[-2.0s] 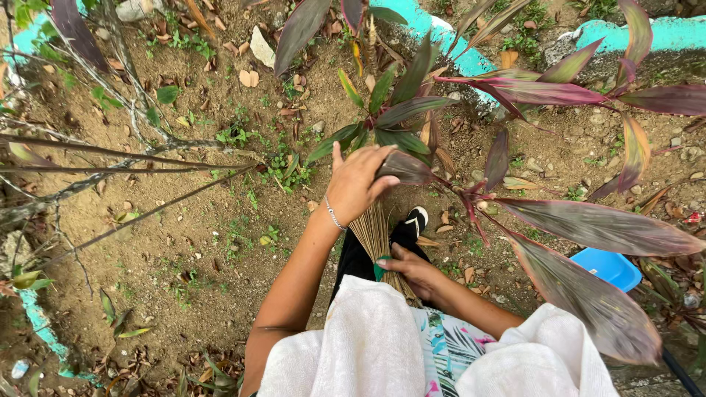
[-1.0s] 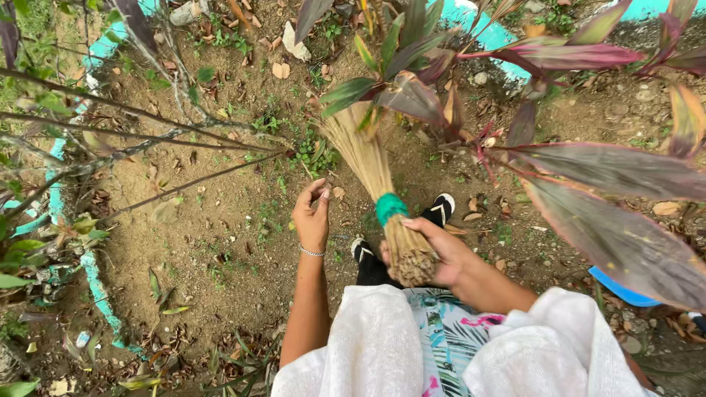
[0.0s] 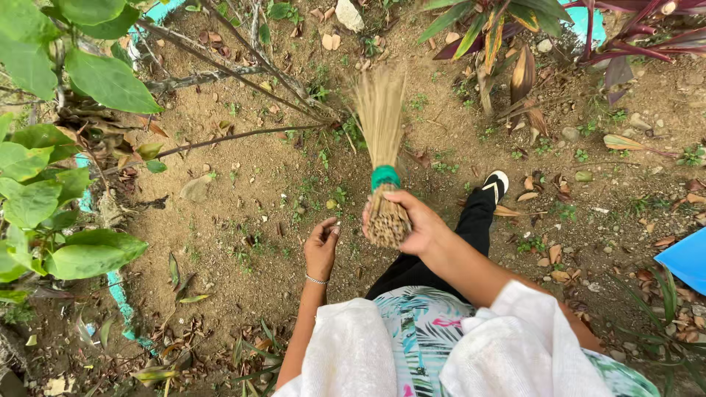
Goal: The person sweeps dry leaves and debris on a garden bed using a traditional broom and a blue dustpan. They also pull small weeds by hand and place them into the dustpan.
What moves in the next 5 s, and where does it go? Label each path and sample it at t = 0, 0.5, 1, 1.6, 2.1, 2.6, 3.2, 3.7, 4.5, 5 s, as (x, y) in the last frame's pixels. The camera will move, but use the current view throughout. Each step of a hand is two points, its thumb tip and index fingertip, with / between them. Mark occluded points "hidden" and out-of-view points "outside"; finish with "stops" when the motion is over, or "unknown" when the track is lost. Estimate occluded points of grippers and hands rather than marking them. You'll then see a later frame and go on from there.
stick broom with green band: (384, 163) (392, 161) (393, 193) (476, 207) (650, 211) outside outside outside (623, 236) (657, 272)
left hand: (337, 229)/(334, 218) (362, 236)/(361, 221) (340, 201)/(339, 193) (443, 160)/(447, 149) (539, 196)/(542, 185) (632, 201)/(636, 190) outside (669, 151)/(662, 155) (560, 203)/(560, 200) (581, 222)/(583, 221)
right hand: (391, 195)/(377, 198) (390, 193)/(377, 192) (407, 219)/(390, 225) (495, 221)/(474, 221) (668, 251)/(622, 238) outside outside/(676, 281) outside/(702, 325) (633, 283)/(604, 279) (638, 312)/(621, 307)

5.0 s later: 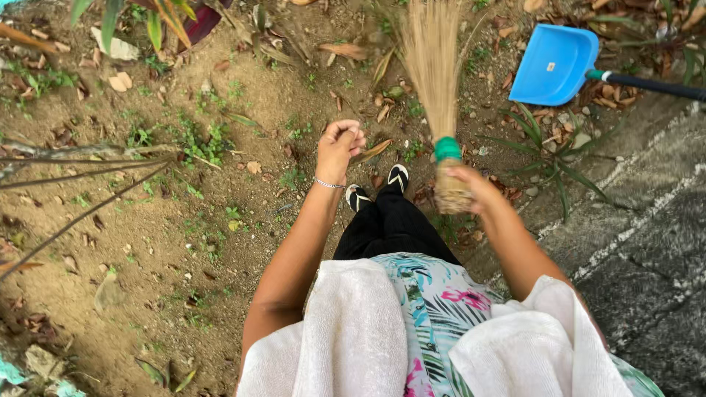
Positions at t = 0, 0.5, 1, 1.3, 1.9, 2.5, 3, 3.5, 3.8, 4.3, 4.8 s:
stick broom with green band: (445, 132) (465, 169) (524, 79) (553, 58) (575, 40) (577, 88) (475, 160) (420, 233) (384, 257) (380, 186) (426, 208)
blue dustpan with long black handle: (557, 67) (557, 67) (557, 67) (557, 67) (577, 75) (506, 97) (442, 160) (374, 256) (314, 289) (320, 283) (318, 280)
left hand: (354, 132)/(356, 129) (426, 128)/(423, 121) (540, 94)/(528, 94) (563, 66)/(555, 75) (570, 42)/(583, 53) (583, 85)/(594, 87) (479, 163)/(496, 157) (426, 229)/(438, 227) (392, 244)/(400, 244) (373, 292)/(365, 284) (384, 287)/(372, 279)
right hand: (446, 175)/(442, 176) (497, 209)/(474, 216) (654, 99)/(682, 85) outside outside (653, 118)/(645, 101) (565, 184)/(535, 167) (449, 217)/(457, 236) (399, 281)/(410, 285) (403, 200)/(408, 206) (460, 209)/(462, 228)

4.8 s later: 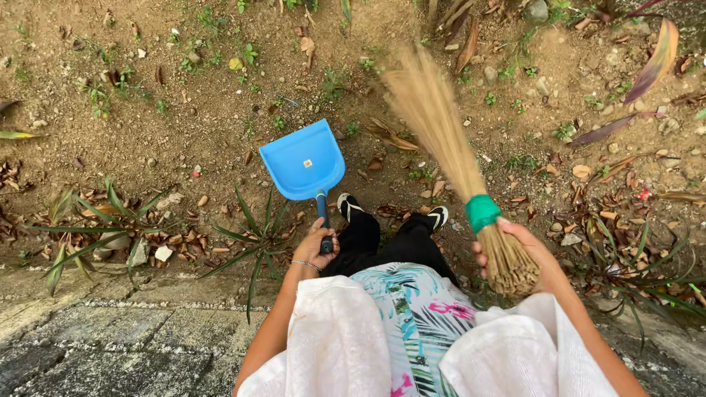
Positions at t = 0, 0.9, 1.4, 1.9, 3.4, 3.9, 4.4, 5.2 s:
stick broom with green band: (472, 192) (474, 187) (441, 205) (382, 182) (432, 193) (379, 166) (363, 66) outside
blue dustpan with long black handle: (306, 163) (318, 167) (313, 178) (286, 193) (296, 191) (281, 187) (275, 103) outside
left hand: (331, 231)/(323, 218) (328, 238)/(320, 225) (323, 245)/(315, 234) (329, 247)/(318, 237) (321, 259)/(311, 247) (319, 247)/(308, 237) (323, 192)/(309, 185) (358, 59)/(338, 62)
right hand: (500, 216)/(480, 233) (485, 212)/(469, 222) (469, 230)/(449, 244) (416, 194)/(397, 205) (461, 210)/(444, 221) (420, 184)/(405, 200) (388, 82)/(383, 99) outside

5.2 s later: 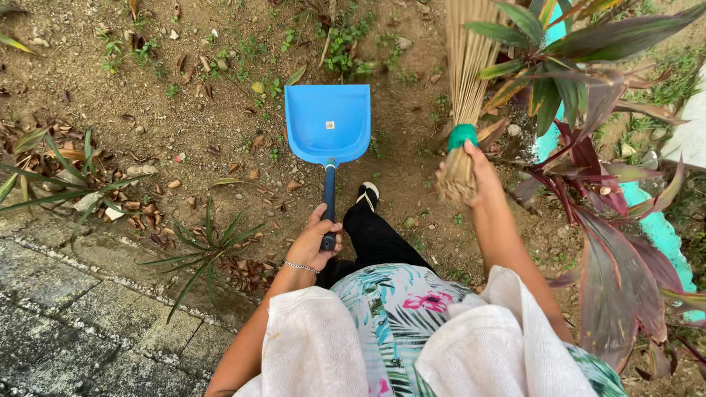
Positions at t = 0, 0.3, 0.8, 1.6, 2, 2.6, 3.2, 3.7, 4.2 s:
stick broom with green band: (464, 119) (429, 113) (450, 33) (455, 47) (472, 20) (467, 6) outside (463, 4) (489, 34)
blue dustpan with long black handle: (329, 126) (324, 114) (295, 90) (305, 50) (335, 54) (320, 81) (288, 85) (297, 90) (306, 95)
left hand: (335, 226)/(324, 204) (328, 223)/(319, 201) (299, 192)/(295, 174) (311, 167)/(306, 147) (342, 166)/(335, 148) (347, 181)/(337, 164) (332, 183)/(321, 168) (334, 183)/(325, 168) (341, 186)/(332, 170)
right hand: (465, 139)/(451, 150) (447, 136)/(435, 149) (446, 53)/(438, 63) (460, 73)/(460, 70) (461, 49)/(460, 61) (467, 33)/(458, 46) (442, 5)/(428, 17) (470, 26)/(457, 45) (518, 59)/(496, 76)

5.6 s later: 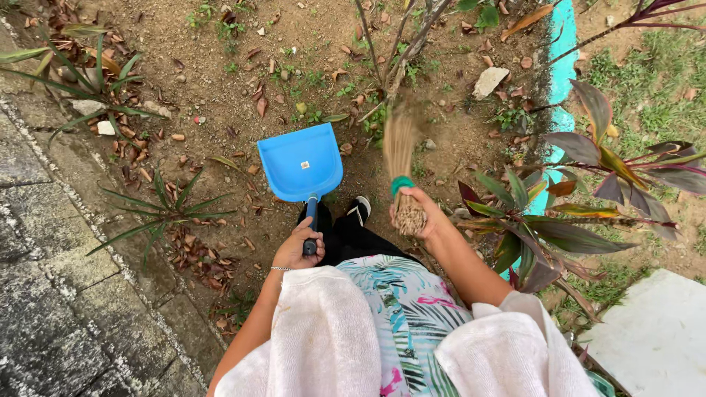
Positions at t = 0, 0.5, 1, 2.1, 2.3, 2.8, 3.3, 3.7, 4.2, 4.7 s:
stick broom with green band: (400, 172) (415, 182) (370, 191) (219, 219) (205, 202) (204, 215) (203, 318) (209, 338) (223, 370) (213, 314)
blue dustpan with long black handle: (302, 165) (286, 170) (247, 190) (209, 282) (202, 292) (224, 299) (260, 329) (269, 343) (278, 367) (275, 366)
left hand: (315, 233)/(308, 217) (300, 240)/(295, 224) (269, 260)/(265, 244) (248, 322)/(249, 310) (255, 327)/(253, 317) (291, 315)/(285, 311) (324, 330)/(317, 328) (336, 354)/(329, 350) (345, 369)/(337, 363) (339, 379)/(332, 370)
right hand: (408, 184)/(398, 196) (413, 194)/(406, 201) (384, 206)/(376, 214) (243, 216)/(249, 227) (216, 193)/(224, 205) (210, 200)/(222, 210) (208, 303)/(224, 316) (208, 328)/(219, 334) (224, 367)/(237, 370) (206, 294)/(215, 302)

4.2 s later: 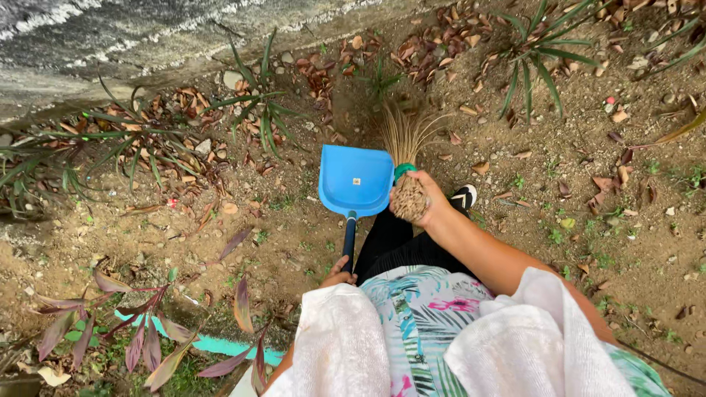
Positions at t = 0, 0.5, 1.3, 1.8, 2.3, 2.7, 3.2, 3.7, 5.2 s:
stick broom with green band: (405, 163) (458, 152) (575, 235) (622, 270) (664, 327) (675, 281) (664, 296) (635, 291) (616, 317)
blue dustpan with long black handle: (355, 182) (358, 181) (469, 141) (537, 156) (613, 172) outside outside outside outside
left hand: (353, 274)/(348, 252) (345, 266)/(343, 246) (410, 212)/(410, 190) (465, 209)/(465, 190) (532, 195)/(533, 177) (643, 153)/(637, 142) outside outside outside
right hand: (411, 169)/(399, 179) (491, 159)/(473, 162) (563, 270)/(542, 267) (605, 304)/(582, 297) (639, 360)/(619, 347) (665, 277)/(649, 262) (653, 283)/(637, 263) (622, 287)/(607, 266) (584, 329)/(574, 319)

